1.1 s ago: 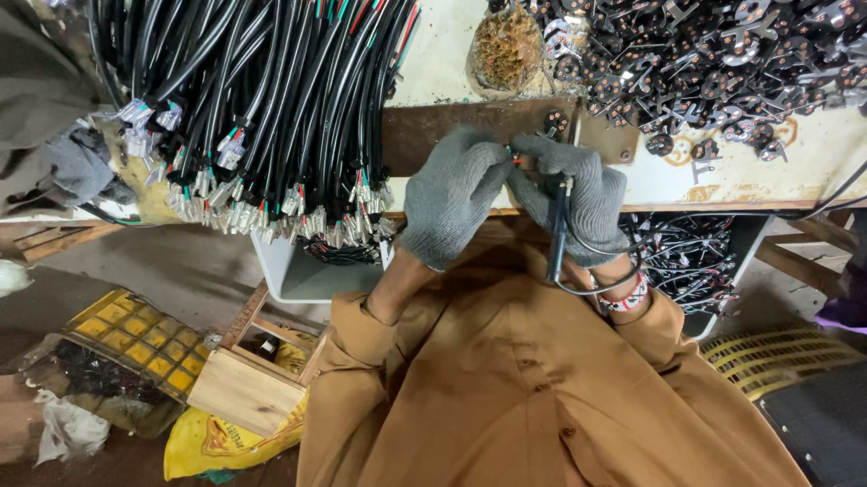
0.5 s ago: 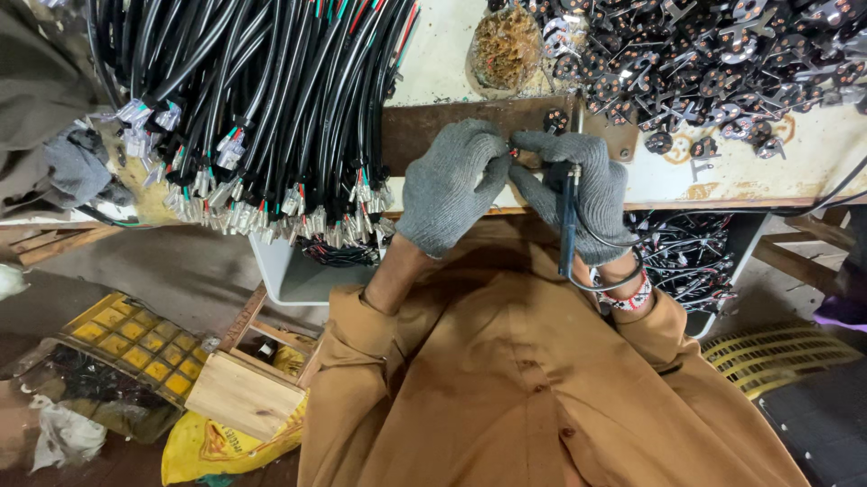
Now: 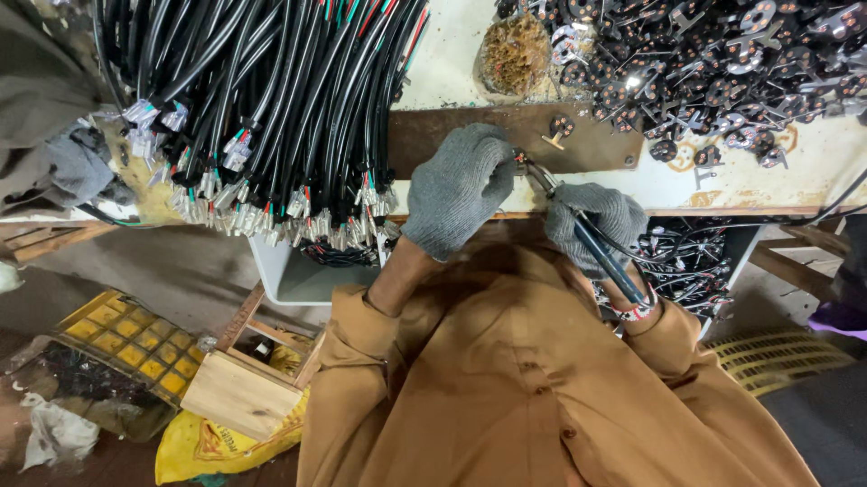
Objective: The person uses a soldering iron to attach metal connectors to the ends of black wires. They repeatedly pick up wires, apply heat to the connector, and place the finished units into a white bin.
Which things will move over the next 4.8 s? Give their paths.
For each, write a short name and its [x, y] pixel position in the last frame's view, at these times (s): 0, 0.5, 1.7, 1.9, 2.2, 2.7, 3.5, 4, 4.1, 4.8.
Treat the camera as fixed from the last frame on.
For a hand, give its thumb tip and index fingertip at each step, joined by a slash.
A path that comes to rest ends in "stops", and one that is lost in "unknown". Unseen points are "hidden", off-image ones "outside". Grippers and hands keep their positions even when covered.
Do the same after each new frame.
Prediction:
soldering iron with blue handle: [580, 225] [562, 231] [569, 226] [568, 226] [573, 226] [567, 224] [569, 223] [578, 222] [604, 220] [586, 186]
small round metal connector: [519, 157] [516, 157] [519, 157] [518, 155] [520, 159] [517, 158] [516, 158] [517, 157] [516, 160] [495, 158]
left hand: [508, 166]/[506, 156] [509, 167]/[507, 159] [509, 166]/[505, 163] [508, 168]/[504, 162] [509, 167]/[505, 163] [509, 170]/[503, 166] [508, 167]/[502, 166] [508, 169]/[502, 168] [508, 170]/[504, 165] [488, 172]/[482, 168]
right hand: [561, 196]/[568, 199] [548, 208]/[546, 217] [539, 219]/[557, 203] [540, 212]/[558, 199] [539, 214]/[558, 201] [566, 191]/[565, 215] [542, 211]/[561, 197] [557, 210]/[573, 195] [575, 202]/[588, 187] [571, 149]/[585, 147]

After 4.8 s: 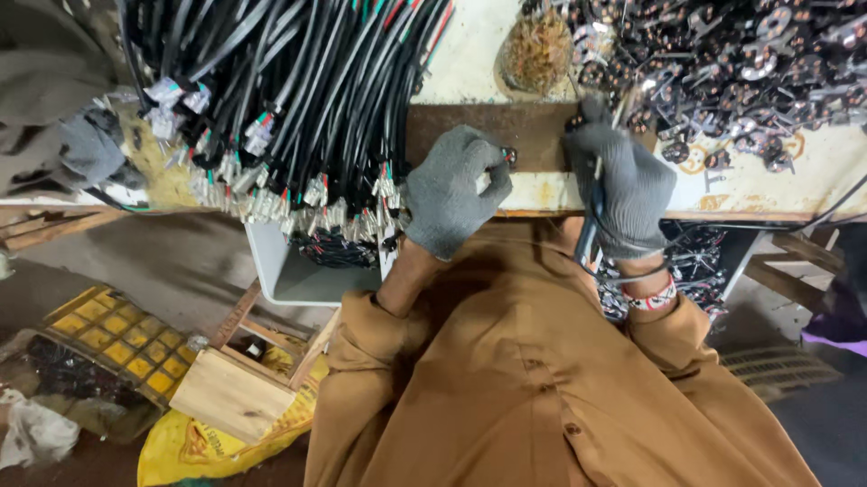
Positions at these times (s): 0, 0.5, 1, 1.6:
soldering iron with blue handle: [599, 187] [611, 175] [649, 244] [586, 196]
black wire: [400, 233] [395, 235] [417, 221] [422, 225]
small round metal connector: [509, 156] [508, 156] [539, 158] hidden
left hand: [501, 169]/[496, 165] [504, 172]/[497, 167] [535, 168]/[527, 166] [540, 173]/[532, 169]
right hand: [585, 150]/[600, 148] [566, 147]/[598, 147] [609, 200]/[603, 220] [547, 155]/[575, 151]

